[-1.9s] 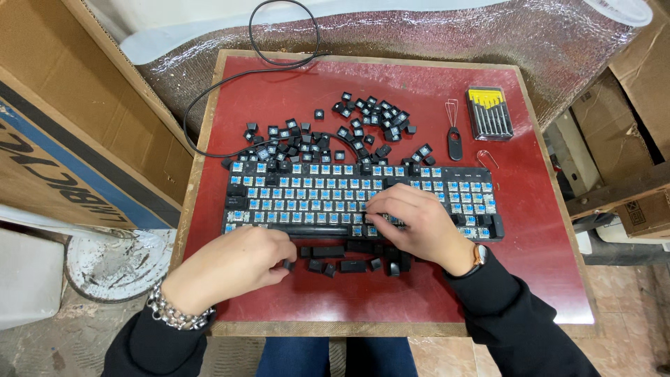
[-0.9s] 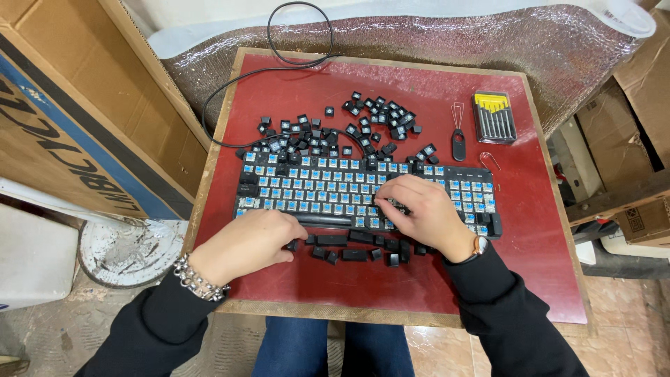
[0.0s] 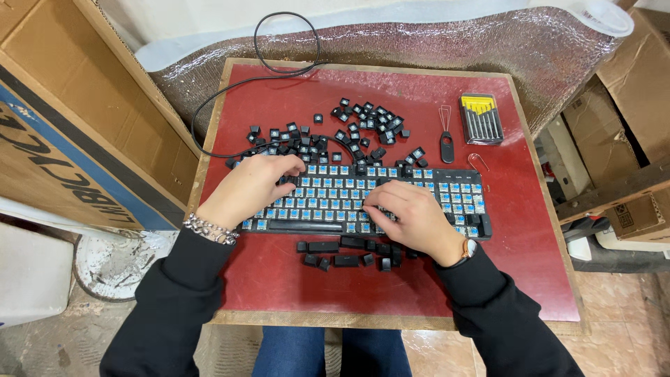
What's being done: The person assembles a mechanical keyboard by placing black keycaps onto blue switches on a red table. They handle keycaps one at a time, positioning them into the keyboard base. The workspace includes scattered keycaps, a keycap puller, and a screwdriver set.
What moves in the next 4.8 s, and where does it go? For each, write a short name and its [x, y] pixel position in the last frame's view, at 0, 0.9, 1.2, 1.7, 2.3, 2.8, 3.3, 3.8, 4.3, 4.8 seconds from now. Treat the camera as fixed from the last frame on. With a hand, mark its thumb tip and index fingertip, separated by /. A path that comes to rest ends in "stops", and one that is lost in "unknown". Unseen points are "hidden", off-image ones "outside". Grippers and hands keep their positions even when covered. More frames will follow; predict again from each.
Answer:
black keycap: [288, 180] [245, 157] [254, 151] [295, 176] [312, 177] [311, 178] [310, 179] [309, 180] [309, 181] [327, 182]
left hand: [291, 188]/[300, 172] [257, 155]/[261, 138] [261, 155]/[266, 142] [293, 179]/[285, 172] [280, 168]/[286, 155] [284, 165]/[289, 155] [282, 166]/[287, 154] [283, 168]/[287, 160] [279, 171]/[286, 150] [263, 163]/[279, 155]
right hand: [367, 204]/[365, 206] [364, 208]/[362, 210] [362, 207]/[360, 210] [306, 190]/[297, 171] [316, 179]/[305, 167] [316, 183]/[307, 171] unknown

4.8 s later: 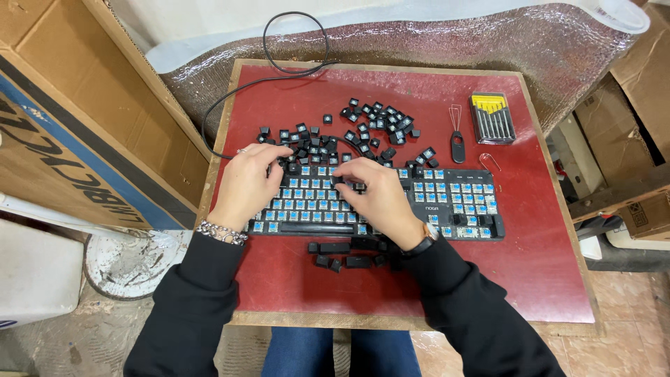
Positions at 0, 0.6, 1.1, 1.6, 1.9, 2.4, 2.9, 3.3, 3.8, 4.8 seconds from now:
black keycap: [338, 180] [372, 189] [370, 192] stops
black keycap: hidden hidden [307, 138] [310, 141] [322, 166] [302, 235] [281, 266] [288, 256] [296, 243] [296, 243]
left hand: [273, 162]/[289, 153] [298, 143]/[302, 139] [307, 147]/[309, 136] [306, 150]/[312, 138] [317, 173]/[323, 161] [300, 232]/[308, 229] [273, 276]/[289, 272] [289, 258]/[294, 256] [297, 199]/[304, 195] [280, 135]/[288, 118]
right hand: [341, 184]/[333, 173] [375, 194]/[369, 184] [373, 198]/[367, 187] stops

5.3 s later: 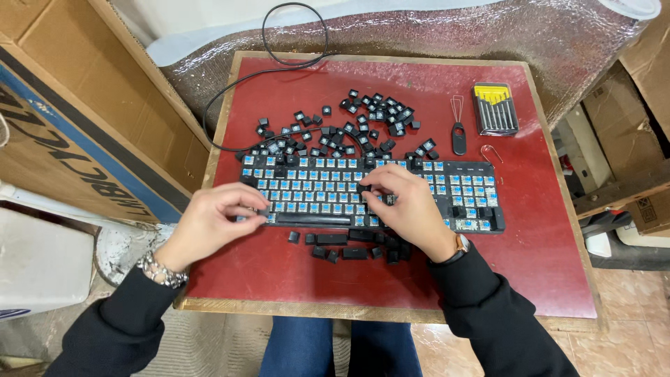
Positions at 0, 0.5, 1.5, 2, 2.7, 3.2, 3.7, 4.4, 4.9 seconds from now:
black keycap: [263, 213] [274, 243] [281, 240] stops
black keycap: hidden hidden [248, 129] [277, 169] [269, 230] [265, 242] [272, 239] stops
left hand: [261, 221]/[266, 207] [268, 249]/[275, 233] [255, 134]/[261, 130] [269, 174]/[277, 161] [263, 239]/[257, 250] [259, 252]/[260, 245] [266, 222]/[265, 219] [275, 150]/[284, 140] [293, 140]/[307, 134]

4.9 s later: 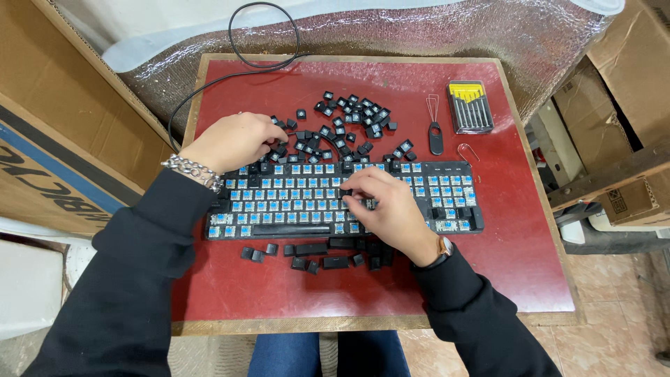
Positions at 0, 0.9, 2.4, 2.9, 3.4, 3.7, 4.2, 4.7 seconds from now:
black keycap: [345, 192] [347, 190] [337, 198] [332, 201] [340, 200] [336, 202] [334, 205] [330, 209]
black keycap: hidden hidden [274, 173] [311, 199] [298, 197] [302, 202] [309, 203] [213, 249]
left hand: [266, 146]/[280, 138] [238, 153]/[245, 147] [270, 171]/[279, 166] [315, 207]/[322, 206] [308, 200]/[309, 202] [307, 203]/[306, 206] [314, 213]/[312, 209] [231, 258]/[219, 251]
right hand: [349, 198]/[342, 188] [350, 194]/[343, 186] [342, 201]/[333, 193] [330, 208]/[326, 195] [340, 215]/[336, 192] [338, 216]/[330, 195] [335, 216]/[326, 198] [331, 217]/[325, 204]

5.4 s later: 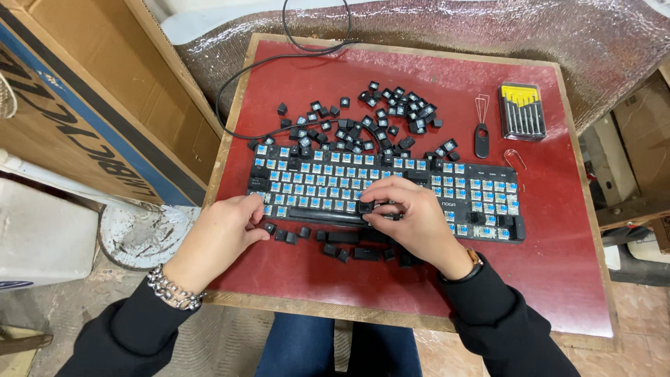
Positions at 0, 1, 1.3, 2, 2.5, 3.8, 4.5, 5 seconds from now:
black keycap: [365, 207] [378, 192] [379, 192] [377, 192] [360, 208] [305, 247] hidden hidden
black keycap: [269, 227] [287, 232] [296, 234] stops
left hand: [265, 239]/[256, 225] [300, 204]/[305, 193] [245, 234]/[253, 225] [272, 239]/[278, 222] [350, 222]/[349, 203] [307, 255]/[305, 244] [322, 208]/[314, 208] [305, 106]/[315, 95]
right hand: [365, 216]/[359, 200] [374, 198]/[374, 183] [374, 198]/[376, 190] [373, 201]/[378, 178] [367, 217]/[367, 170] [372, 200]/[367, 189] [381, 190]/[376, 187] [383, 190]/[377, 189]

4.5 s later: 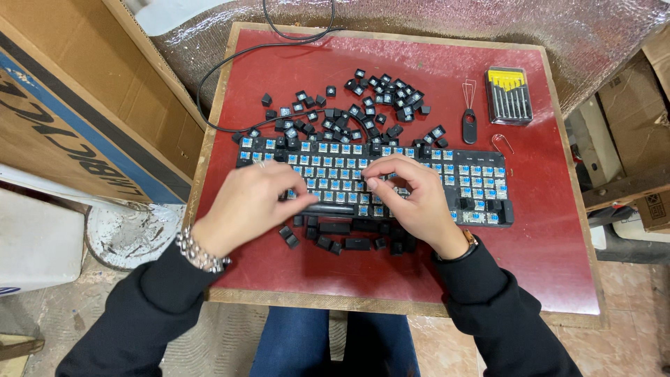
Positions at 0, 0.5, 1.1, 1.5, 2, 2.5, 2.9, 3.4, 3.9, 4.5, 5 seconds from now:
black keycap: hidden hidden [298, 94] [363, 174] [368, 186] [356, 197] [359, 194] [355, 194] [350, 198] [339, 221] [355, 199]
black keycap: hidden hidden hidden [347, 184] [348, 180] [350, 176] [351, 173] [315, 194] [244, 226] [250, 228] [250, 228]
left hand: [310, 199]/[302, 200] [291, 97]/[300, 85] [295, 103]/[302, 96] [355, 177]/[366, 162] [357, 187]/[361, 175] [356, 177]/[350, 167] [352, 182]/[356, 166] [317, 201]/[324, 186] [244, 237]/[246, 208] [333, 237]/[334, 228] [291, 230]/[294, 221]
right hand: [370, 179]/[364, 176] [371, 178]/[365, 178] [367, 180]/[362, 180] [367, 184]/[367, 159] [364, 189]/[361, 175] [354, 205]/[351, 189] [357, 202]/[355, 185] [351, 201]/[348, 186] [350, 203]/[344, 190] [332, 226]/[330, 214] [354, 201]/[348, 200]

